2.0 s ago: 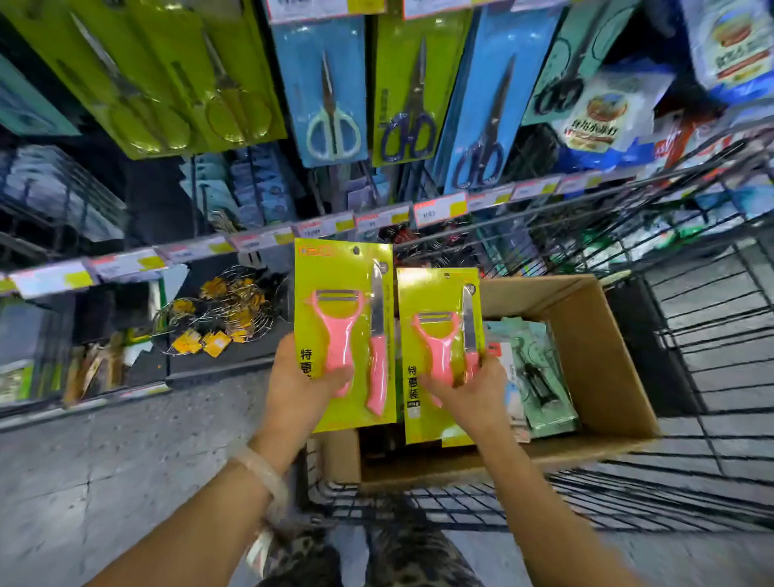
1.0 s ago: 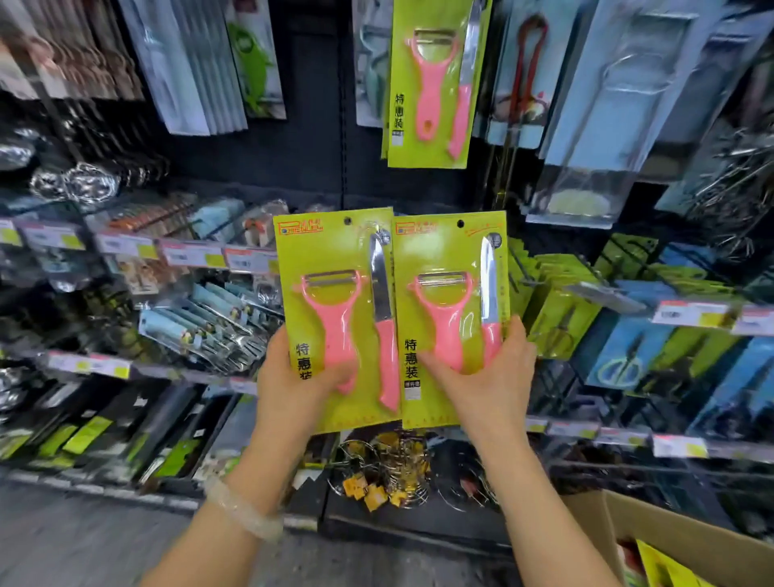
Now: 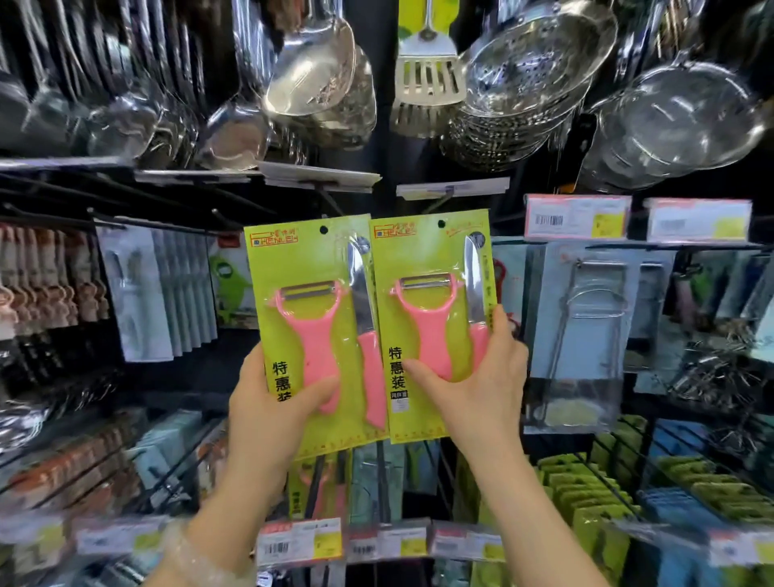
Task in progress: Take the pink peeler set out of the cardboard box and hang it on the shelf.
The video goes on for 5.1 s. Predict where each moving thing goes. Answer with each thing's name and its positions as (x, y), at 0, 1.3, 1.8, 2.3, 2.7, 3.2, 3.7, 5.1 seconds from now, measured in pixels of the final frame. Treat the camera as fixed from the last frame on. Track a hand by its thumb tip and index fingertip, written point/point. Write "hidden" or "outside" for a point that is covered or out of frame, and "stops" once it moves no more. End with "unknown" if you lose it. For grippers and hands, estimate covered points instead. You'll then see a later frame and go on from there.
pink peeler and knife set on a yellow-green card: (317, 335) (296, 350) (390, 351) (421, 333) (417, 318) stops
pink peeler and knife set on a yellow-green card: (435, 324) (416, 317) (409, 238) hidden hidden hidden hidden hidden
left hand: (336, 385)/(303, 343) (310, 391)/(276, 348) (390, 398)/(337, 334) (422, 371)/(374, 311) (435, 368)/(387, 318) (427, 453)/(402, 385) outside outside
right hand: (399, 361)/(495, 298) (387, 348)/(467, 306) (385, 393)/(448, 332) (417, 363)/(483, 305) (418, 348)/(471, 299) (442, 442)/(474, 387) outside outside

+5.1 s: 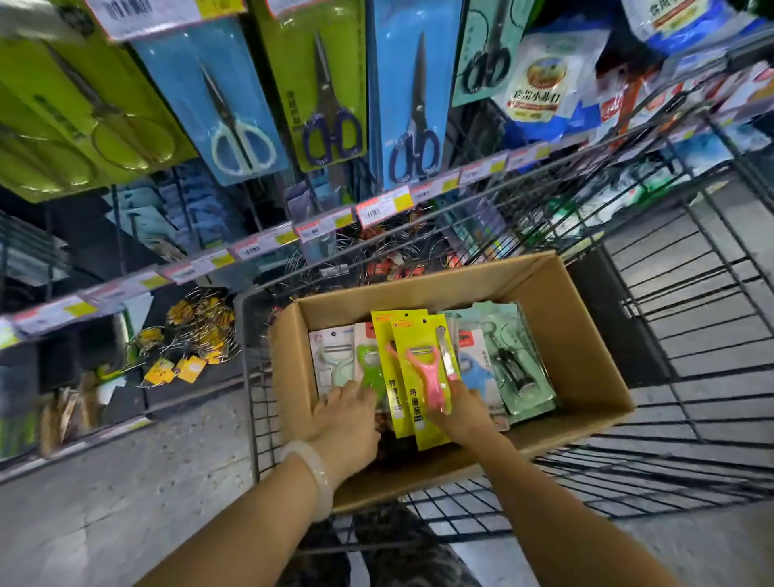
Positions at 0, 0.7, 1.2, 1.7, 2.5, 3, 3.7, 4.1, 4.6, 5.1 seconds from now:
pink peeler and knife set on a yellow-green card: (429, 379) (415, 377) (357, 340) (313, 354) (284, 367) outside outside hidden hidden hidden
pink peeler and knife set on a yellow-green card: (391, 367) (391, 367) (391, 367) (411, 367) (409, 352) (150, 383) outside hidden hidden hidden
left hand: (378, 426)/(374, 379) (396, 415)/(373, 382) (376, 371)/(340, 338) (335, 383)/(291, 371) (298, 397)/(260, 381) (1, 497)/outside outside unknown
right hand: (422, 410)/(449, 382) (403, 411)/(444, 387) (371, 395)/(394, 350) (389, 396)/(439, 363) (374, 399)/(431, 365) (95, 475)/(217, 367) outside unknown

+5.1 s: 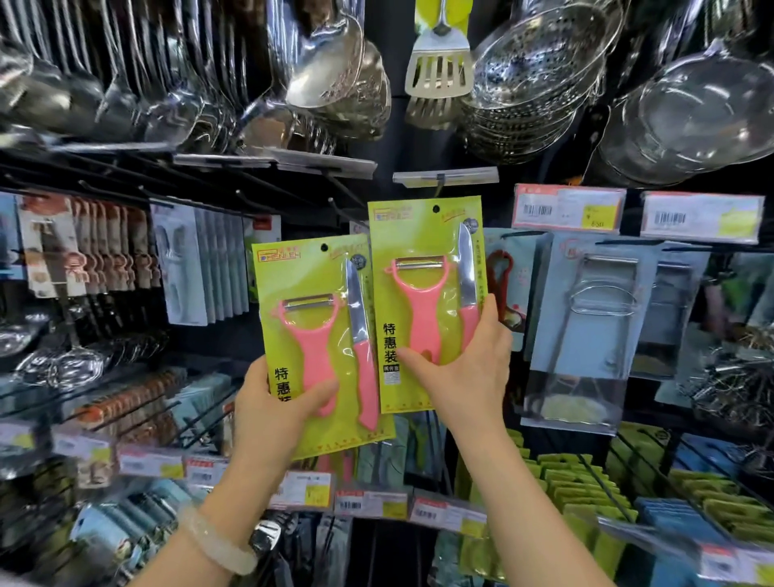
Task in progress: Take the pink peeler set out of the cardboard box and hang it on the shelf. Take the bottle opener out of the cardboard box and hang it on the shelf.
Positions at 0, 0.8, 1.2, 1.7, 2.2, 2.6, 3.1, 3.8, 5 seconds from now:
pink peeler and knife set on a yellow-green card: (321, 345) (341, 363) (403, 328) (415, 311) stops
pink peeler and knife set on a yellow-green card: (429, 303) (415, 285) (415, 285) hidden hidden hidden hidden hidden hidden
left hand: (337, 385)/(307, 359) (346, 402)/(324, 367) (404, 358)/(346, 299) (409, 348)/(374, 289) (401, 465)/(386, 400) outside outside outside outside
right hand: (395, 346)/(489, 286) (348, 384)/(407, 328) (396, 361)/(466, 306) (409, 336)/(472, 288) (424, 495)/(453, 436) outside outside outside outside

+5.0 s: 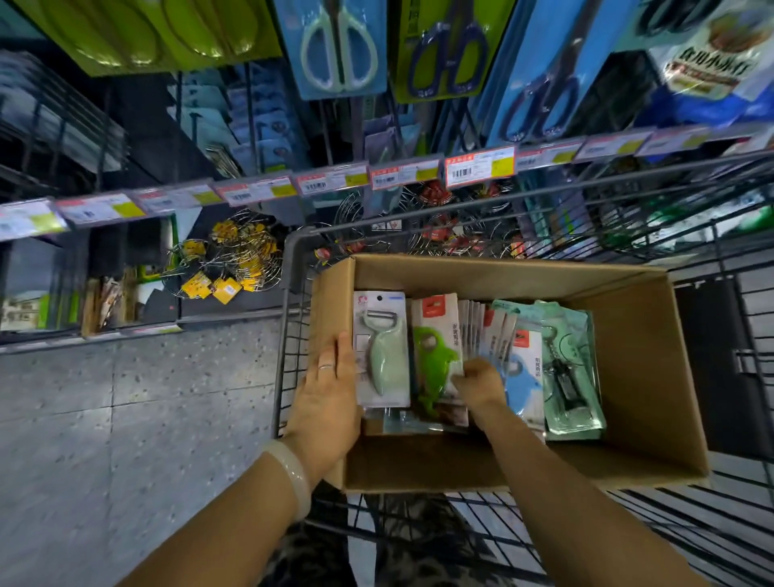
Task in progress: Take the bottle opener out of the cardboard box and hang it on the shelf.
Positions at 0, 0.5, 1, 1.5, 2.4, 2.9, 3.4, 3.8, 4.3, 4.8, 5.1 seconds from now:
green dolphin bottle opener on a white card: (438, 359) (432, 319) (336, 322) (339, 323) (322, 346) outside hidden hidden hidden hidden hidden
blue dolphin bottle opener on a white card: hidden hidden (424, 348) (427, 349) (440, 343) (65, 424) hidden hidden hidden hidden hidden
left hand: (359, 392)/(338, 323) (439, 366)/(398, 323) (346, 363)/(334, 344) (347, 357)/(326, 342) (336, 390)/(312, 371) outside unknown
right hand: (457, 378)/(458, 371) (447, 363)/(448, 355) (440, 369)/(446, 372) (443, 361)/(449, 362) (463, 345)/(468, 329) (78, 476)/(116, 354) unknown

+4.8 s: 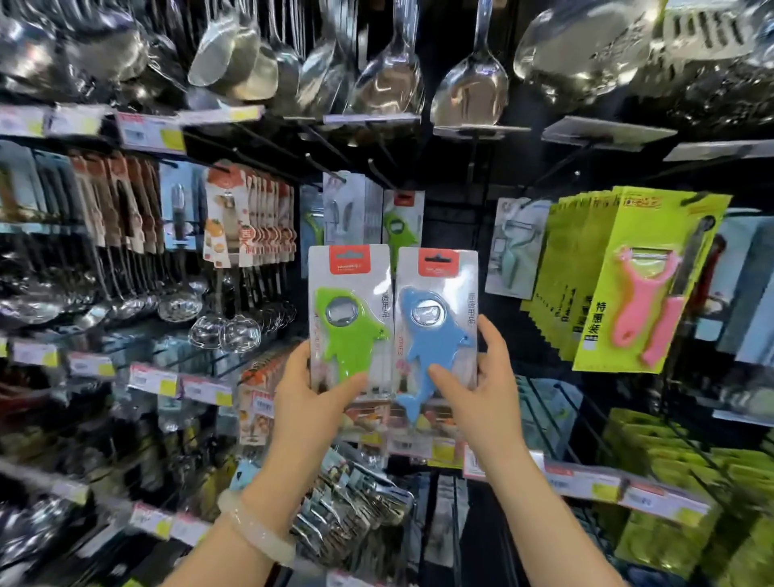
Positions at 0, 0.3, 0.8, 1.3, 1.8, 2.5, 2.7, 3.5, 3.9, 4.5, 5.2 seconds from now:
green dolphin bottle opener on a white card: (351, 336) (311, 284) (280, 272) (275, 271) (278, 273) (352, 240) (364, 231) (360, 235) (372, 240) (391, 237) (396, 233)
blue dolphin bottle opener on a white card: (434, 340) (392, 285) (368, 236) (367, 238) (380, 240) hidden hidden hidden hidden hidden hidden
left hand: (363, 378)/(337, 338) (325, 319)/(292, 286) (290, 300)/(269, 273) (285, 302)/(264, 272) (289, 304)/(266, 272) (344, 280)/(315, 228) (354, 265)/(330, 215) (354, 260)/(325, 213) (362, 277)/(345, 233) (379, 269)/(375, 238) (390, 288)/(386, 266)
right hand: (433, 365)/(476, 311) (387, 307)/(427, 255) (358, 254)/(398, 208) (357, 255)/(401, 215) (372, 260)/(411, 219) (351, 272)/(382, 216) (361, 258)/(404, 211) (357, 254)/(405, 209) (370, 263)/(409, 218) (390, 267)/(418, 233) (400, 283)/(413, 252)

